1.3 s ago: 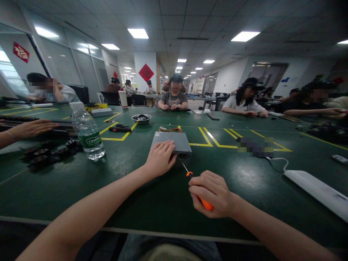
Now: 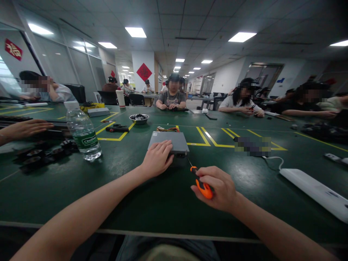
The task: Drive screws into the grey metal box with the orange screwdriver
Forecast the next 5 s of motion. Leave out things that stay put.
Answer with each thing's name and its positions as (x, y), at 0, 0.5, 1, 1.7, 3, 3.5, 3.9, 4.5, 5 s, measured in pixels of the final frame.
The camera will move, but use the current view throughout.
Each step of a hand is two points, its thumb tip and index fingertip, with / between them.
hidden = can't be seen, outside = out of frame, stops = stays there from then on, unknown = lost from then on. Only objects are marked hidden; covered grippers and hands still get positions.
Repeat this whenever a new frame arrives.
orange and black screwdriver: (198, 179) (199, 173) (202, 170) (201, 171) (198, 175) (200, 174) (198, 176) (195, 179) (196, 179)
right hand: (194, 187)/(199, 184) (195, 178)/(197, 182) (199, 176)/(196, 177) (199, 178)/(195, 180) (197, 178)/(195, 183) (198, 180)/(196, 183) (196, 180)/(194, 184) (194, 187)/(192, 191) (195, 187)/(195, 188)

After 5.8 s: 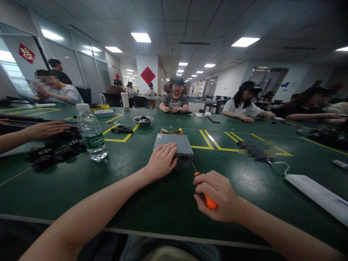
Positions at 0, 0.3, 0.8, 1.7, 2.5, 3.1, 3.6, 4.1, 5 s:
orange and black screwdriver: (201, 184) (204, 183) (203, 183) (208, 180) (199, 187) (201, 185) (202, 183) (198, 187) (195, 187)
right hand: (197, 194)/(199, 195) (200, 188)/(200, 180) (204, 190)/(201, 192) (209, 182)/(208, 177) (200, 193)/(196, 185) (200, 191)/(201, 186) (199, 191)/(208, 181) (196, 193)/(194, 192) (192, 196)/(188, 195)

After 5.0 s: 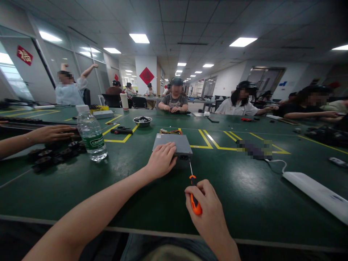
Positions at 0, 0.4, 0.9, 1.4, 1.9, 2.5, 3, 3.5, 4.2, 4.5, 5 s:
orange and black screwdriver: (194, 186) (191, 185) (189, 187) (188, 185) (190, 182) (195, 180) (195, 174) (192, 179) stops
right hand: (191, 195)/(187, 194) (186, 195)/(184, 193) (188, 196)/(184, 195) (187, 194)/(182, 191) (188, 189)/(187, 179) (194, 186)/(195, 184) (196, 182)/(191, 183) (190, 187)/(185, 178) (192, 184)/(189, 188) (191, 189)/(191, 189) (192, 186)/(189, 189)

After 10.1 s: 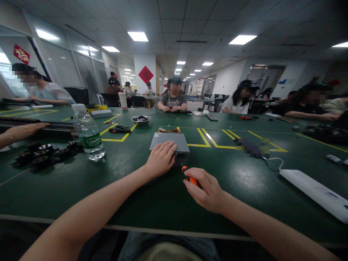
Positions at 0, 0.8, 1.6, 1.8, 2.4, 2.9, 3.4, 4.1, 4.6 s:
right hand: (188, 185)/(184, 186) (191, 182)/(186, 183) (192, 182)/(187, 183) (191, 180)/(187, 181) (191, 182)/(185, 184) (190, 183)/(186, 184) (190, 183)/(187, 184) (191, 179)/(192, 173) (189, 186)/(186, 184)

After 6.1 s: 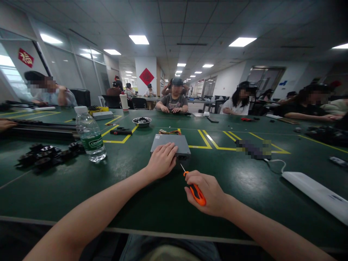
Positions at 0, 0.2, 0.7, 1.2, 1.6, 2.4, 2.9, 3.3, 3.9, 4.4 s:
orange and black screwdriver: (191, 183) (191, 181) (194, 171) (191, 175) (191, 177) (195, 181) (193, 176) (192, 176) (188, 180) (188, 178)
right hand: (189, 189)/(187, 185) (187, 189)/(187, 186) (195, 173)/(194, 171) (189, 180)/(191, 183) (191, 180)/(190, 178) (193, 186)/(194, 192) (192, 183)/(196, 190) (189, 181)/(192, 187) (183, 193)/(185, 190) (187, 188)/(186, 193)

